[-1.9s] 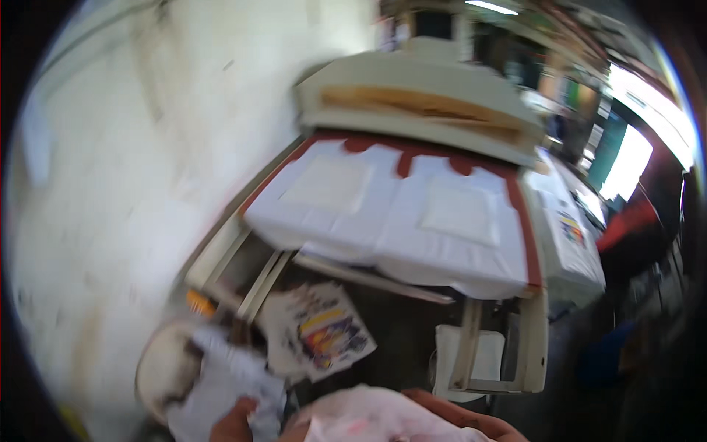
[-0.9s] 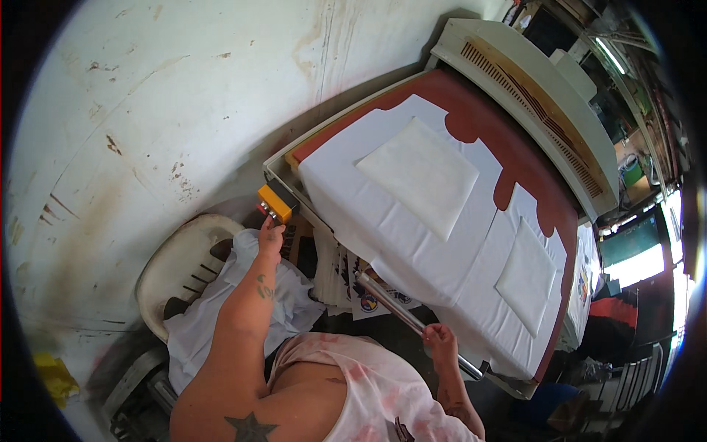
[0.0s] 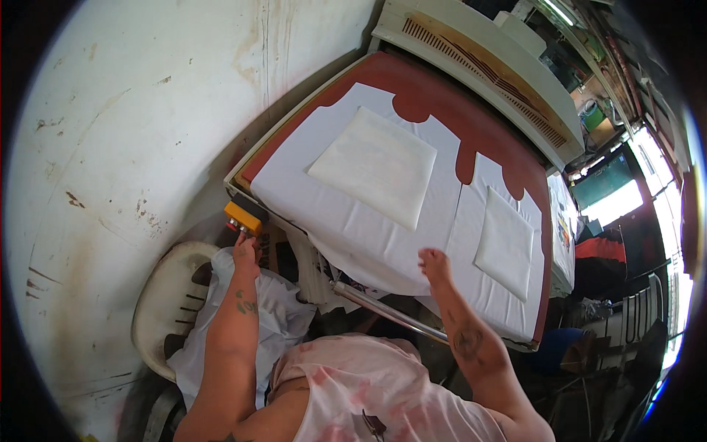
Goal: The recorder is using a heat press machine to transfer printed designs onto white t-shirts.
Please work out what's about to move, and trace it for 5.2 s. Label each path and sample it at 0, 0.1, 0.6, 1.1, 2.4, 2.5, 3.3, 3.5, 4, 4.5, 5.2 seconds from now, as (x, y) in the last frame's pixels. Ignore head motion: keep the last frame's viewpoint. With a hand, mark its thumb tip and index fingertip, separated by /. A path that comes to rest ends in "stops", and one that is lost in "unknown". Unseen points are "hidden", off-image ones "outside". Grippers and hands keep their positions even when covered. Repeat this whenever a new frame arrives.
white transfer paper sheet: (374, 166) (374, 166) (380, 161) (476, 212) (514, 250) (513, 248) (529, 261) (518, 275) (496, 384) (482, 361) (465, 330)
white transfer paper sheet: (505, 243) (505, 243) (505, 243) (505, 243) hidden hidden (525, 263) (516, 277) (497, 387) (483, 363) (464, 330)
left hand: (254, 238)/(245, 230) (254, 236)/(247, 227) (255, 249)/(249, 242) (316, 237)/(313, 227) (479, 258)/(466, 242) (476, 259)/(466, 243) (498, 284)/(505, 282) (493, 307)/(499, 304) (426, 306)/(432, 297) (421, 274)/(419, 267) (457, 275)/(453, 266)
right hand: (420, 252)/(420, 254) (415, 226)/(419, 231) (401, 217)/(412, 225) (496, 260)/(502, 257) (522, 292)/(525, 296) (519, 289)/(521, 295) (529, 301)/(527, 301) (501, 305)/(499, 305) (506, 402)/(506, 400) (490, 375)/(491, 370) (461, 339)/(457, 340)

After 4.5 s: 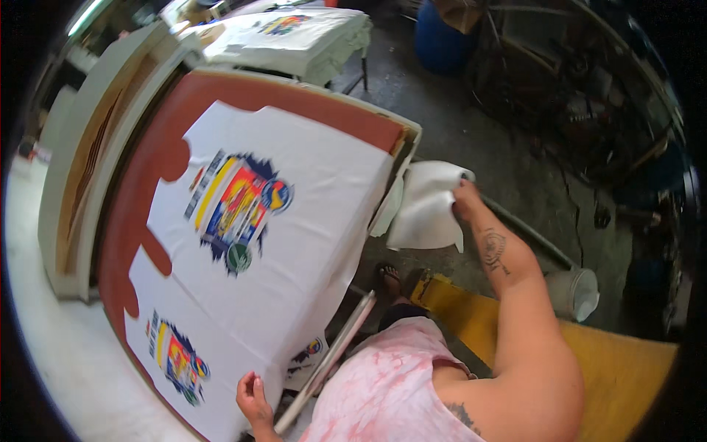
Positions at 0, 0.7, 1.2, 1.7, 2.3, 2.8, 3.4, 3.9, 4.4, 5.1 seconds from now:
white transfer paper sheet: (426, 207) (387, 192) (403, 209) hidden hidden hidden hidden hidden hidden hidden
white transfer paper sheet: (429, 210) (377, 202) hidden hidden hidden hidden hidden hidden hidden hidden
white printed shirt panel: (182, 360) (182, 360) (182, 360) (182, 360) (196, 363) (167, 394) (203, 293) (103, 133) (239, 206) (257, 212)
left hand: (258, 380)/(254, 373) (258, 338)/(251, 334) (251, 375)/(246, 372) outside (228, 436)/(232, 435) outside outside unknown
right hand: (453, 188)/(448, 180) (399, 196)/(400, 198) (421, 221)/(427, 221) (296, 304)/(296, 295) (260, 350)/(265, 346) (137, 338)/(132, 329) outside outside (369, 128)/(360, 121) (399, 153)/(388, 145)

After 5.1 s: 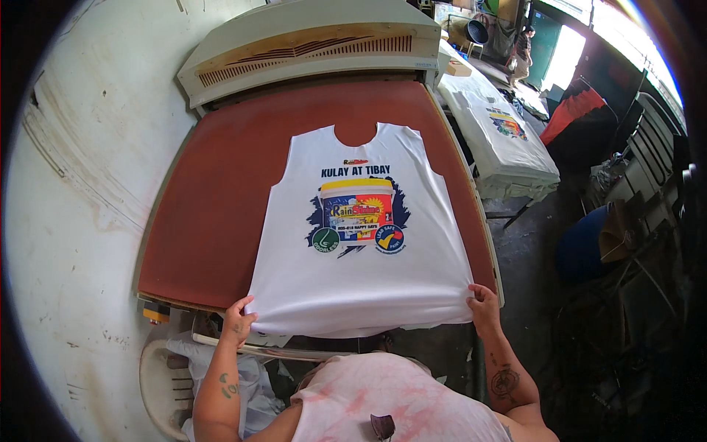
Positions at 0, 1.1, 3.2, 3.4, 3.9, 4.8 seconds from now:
white printed shirt panel: (358, 229) (407, 203) (519, 71) (520, 95) (504, 132) (503, 135)
white printed shirt panel: hidden (406, 206) (524, 71) (524, 94) (502, 135) (502, 138)
left hand: (257, 315)/(254, 297) (171, 185)/(178, 180) (501, 40)/(494, 33) (501, 69)/(494, 59) (486, 155)/(480, 150) (485, 167)/(479, 162)
right hand: (468, 299)/(469, 288) (582, 260)/(582, 258) (580, 76)/(577, 73) (572, 98)/(570, 95) (548, 160)/(546, 157) (553, 177)/(550, 175)

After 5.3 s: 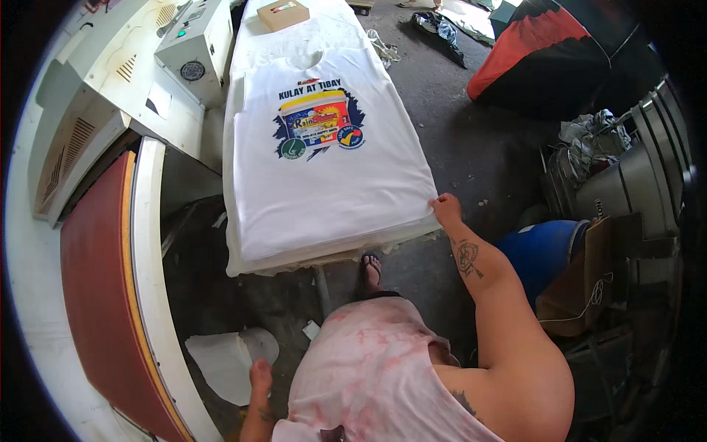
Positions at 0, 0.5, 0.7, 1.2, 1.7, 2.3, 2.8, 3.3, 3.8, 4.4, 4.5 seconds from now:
left hand: (268, 368)/(264, 365) (276, 383)/(273, 380) (279, 347)/(270, 340) (302, 249)/(283, 231) (319, 380)/(306, 379) outside/(381, 441) outside outside outside (157, 428)/(156, 424) (154, 422)/(154, 419)
right hand: (427, 198)/(432, 203) (432, 195)/(435, 190) (438, 198)/(443, 190) (391, 203)/(398, 179) (413, 196)/(412, 176) (297, 403)/(297, 398) (268, 415)/(267, 410) (267, 437)/(266, 433) outside outside outside

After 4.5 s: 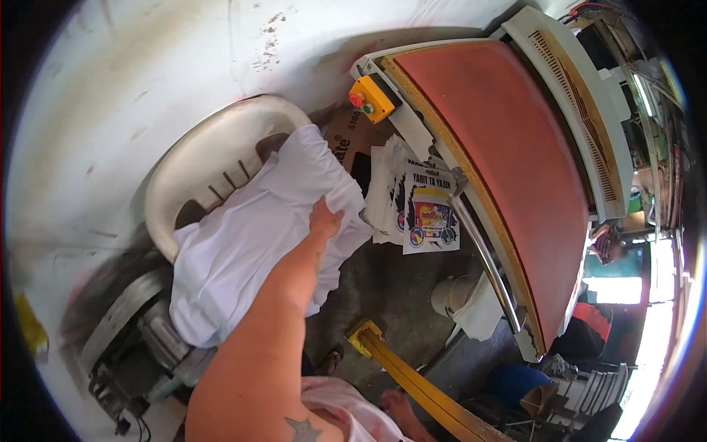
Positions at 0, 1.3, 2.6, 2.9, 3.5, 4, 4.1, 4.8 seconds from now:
plain white shirt panel: (268, 232) (417, 307) (495, 145) (495, 145) (512, 145) (532, 149) (533, 149) (557, 151)
plain white shirt panel: (268, 235) (442, 321) (504, 182) stops
left hand: (341, 210)/(328, 201) (362, 315)/(379, 302) (410, 151)/(408, 143) (446, 165)/(444, 159) (473, 210)/(470, 205) (495, 234)/(490, 231) (506, 227)/(499, 234) (486, 11)/(483, 16)
right hand: (387, 395)/(385, 398) (526, 364)/(519, 346) (518, 259)/(518, 261) (524, 253)/(522, 255) (545, 236)/(540, 238) (563, 219)/(559, 220) (559, 223)/(558, 221) (596, 236)/(596, 233)

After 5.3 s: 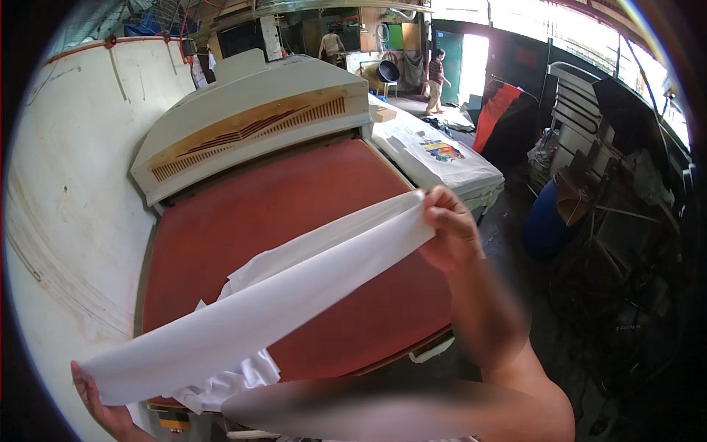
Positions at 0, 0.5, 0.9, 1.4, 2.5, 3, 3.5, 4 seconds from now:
plain white shirt panel: (265, 309) (503, 250) (369, 259) (357, 222) (383, 295) (373, 302) (333, 319) (333, 319)
plain white shirt panel: (226, 381) (226, 381) (226, 381) (226, 381) (226, 381) (226, 381) (229, 362) (215, 354)
left hand: (84, 380)/(76, 358) (92, 360)/(83, 313) (217, 217)/(208, 192) (222, 284)/(212, 260) (305, 406)/(295, 387) (314, 415)/(304, 401) (257, 376)/(247, 372) (140, 353)/(133, 348)
right hand: (433, 210)/(431, 202) (621, 200)/(612, 172) (464, 132)/(453, 127) (479, 200)/(473, 190) (490, 312)/(486, 302) (493, 324)/(489, 314) (394, 336)/(391, 333) (280, 369)/(284, 360)

